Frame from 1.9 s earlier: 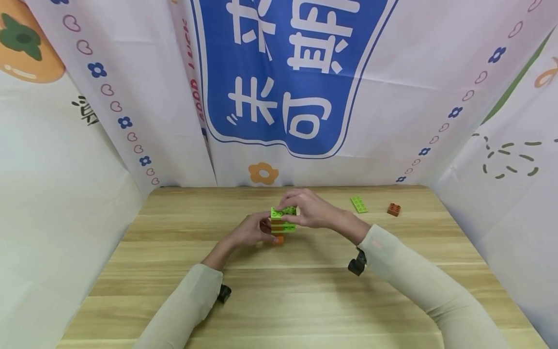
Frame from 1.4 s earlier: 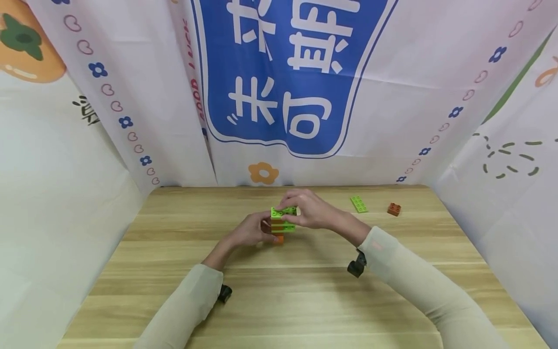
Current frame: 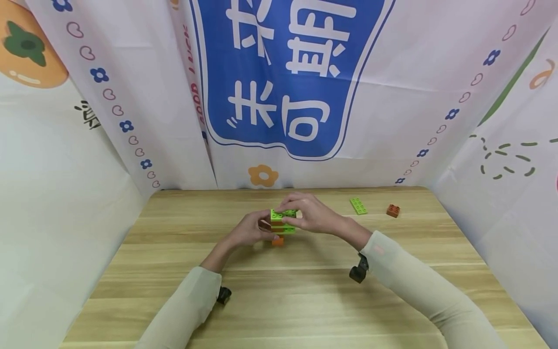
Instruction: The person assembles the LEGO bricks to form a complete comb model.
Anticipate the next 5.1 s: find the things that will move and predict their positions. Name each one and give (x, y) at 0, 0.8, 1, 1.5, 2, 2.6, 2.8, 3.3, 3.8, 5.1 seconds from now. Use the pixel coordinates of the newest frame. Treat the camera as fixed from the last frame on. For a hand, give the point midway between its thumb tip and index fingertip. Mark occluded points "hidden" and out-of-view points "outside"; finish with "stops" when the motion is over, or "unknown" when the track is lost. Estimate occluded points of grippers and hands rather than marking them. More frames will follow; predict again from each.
right hand: (271, 217) (292, 211) (300, 211) (320, 214) (341, 214) (360, 212) (365, 210) (374, 210) (379, 210) (382, 214)

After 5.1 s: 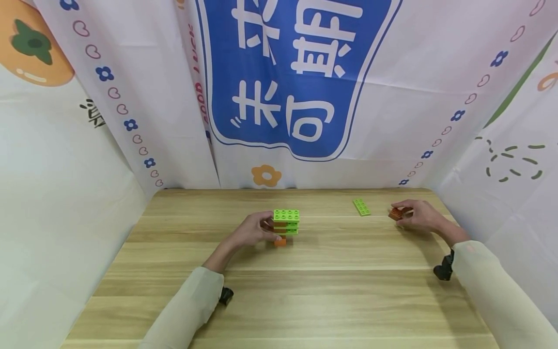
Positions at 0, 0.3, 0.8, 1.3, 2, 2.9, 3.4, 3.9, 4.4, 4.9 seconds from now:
small dark orange LEGO brick: (396, 213) (394, 215) (392, 218) (391, 219) (383, 213) (366, 210) (356, 209) (344, 209) (330, 207) (314, 207)
right hand: (386, 215) (384, 216) (383, 218) (384, 220) (375, 215) (357, 212) (347, 212) (336, 212) (321, 210) (304, 209)

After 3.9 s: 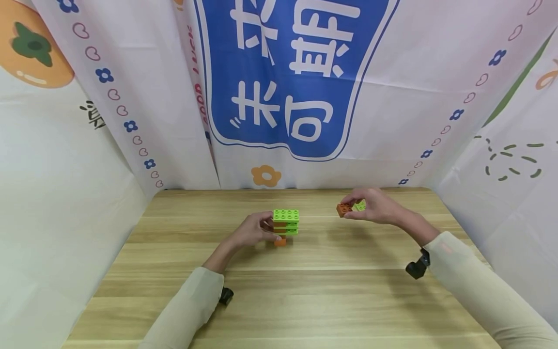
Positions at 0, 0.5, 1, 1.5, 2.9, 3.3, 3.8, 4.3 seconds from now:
small dark orange LEGO brick: (344, 208) (329, 207) (313, 207) (300, 205) (280, 209) stops
right hand: (335, 211) (320, 210) (304, 209) (290, 207) (270, 212) stops

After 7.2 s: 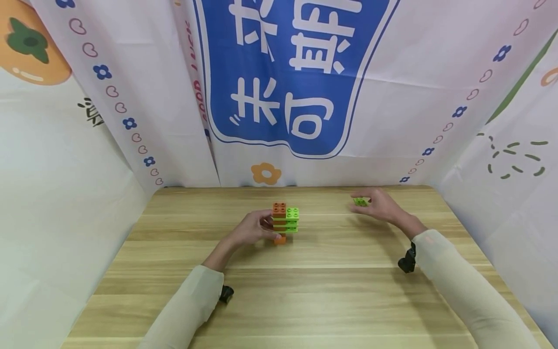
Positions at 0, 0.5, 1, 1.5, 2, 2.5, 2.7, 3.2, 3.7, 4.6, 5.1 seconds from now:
lime green LEGO plate: (362, 203) (361, 203) (361, 203) (361, 203) (360, 204) (359, 205) (356, 204) (346, 203) (334, 203) (313, 202) (299, 204)
right hand: (344, 203) (350, 203) (350, 203) (351, 204) (352, 205) (351, 205) (348, 205) (337, 205) (324, 205) (303, 204) (289, 205)

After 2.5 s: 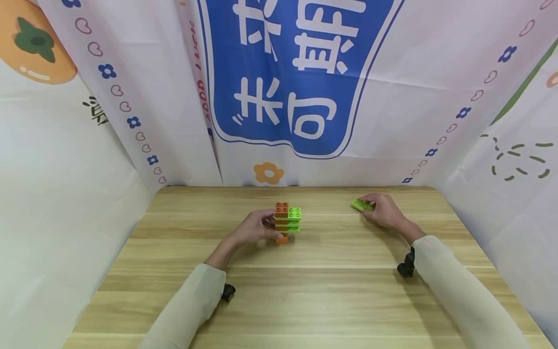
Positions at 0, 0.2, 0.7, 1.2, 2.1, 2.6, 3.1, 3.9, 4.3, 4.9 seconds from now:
lime green LEGO plate: (361, 206) (358, 205) (348, 203) (336, 203) (314, 202) (301, 203) (293, 204) (289, 205) stops
right hand: (353, 205) (350, 205) (340, 206) (326, 205) (305, 204) (291, 205) (285, 207) (278, 207) stops

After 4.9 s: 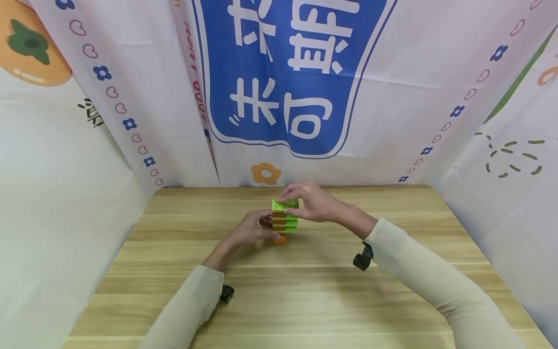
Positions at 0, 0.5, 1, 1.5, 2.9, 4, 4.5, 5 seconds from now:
orange and green LEGO comb assembly: (282, 227) (282, 226) (282, 227) (283, 226) (285, 221) (292, 210) stops
small dark orange LEGO brick: (278, 214) (278, 215) (278, 215) (278, 215) (283, 202) (291, 187) (291, 188) (291, 193)
lime green LEGO plate: (285, 205) (285, 205) (285, 205) (285, 206) (289, 194) (297, 181) (296, 183) (297, 188)
lime green LEGO plate: (285, 218) (285, 219) (285, 219) (285, 219) (289, 207) (296, 192) (296, 193) (297, 197)
left hand: (275, 227) (275, 227) (274, 227) (274, 228) (277, 224) (280, 209) (282, 211) (284, 213)
right hand: (273, 207) (273, 207) (273, 208) (281, 208) (287, 202) (295, 190) (294, 192) (294, 197)

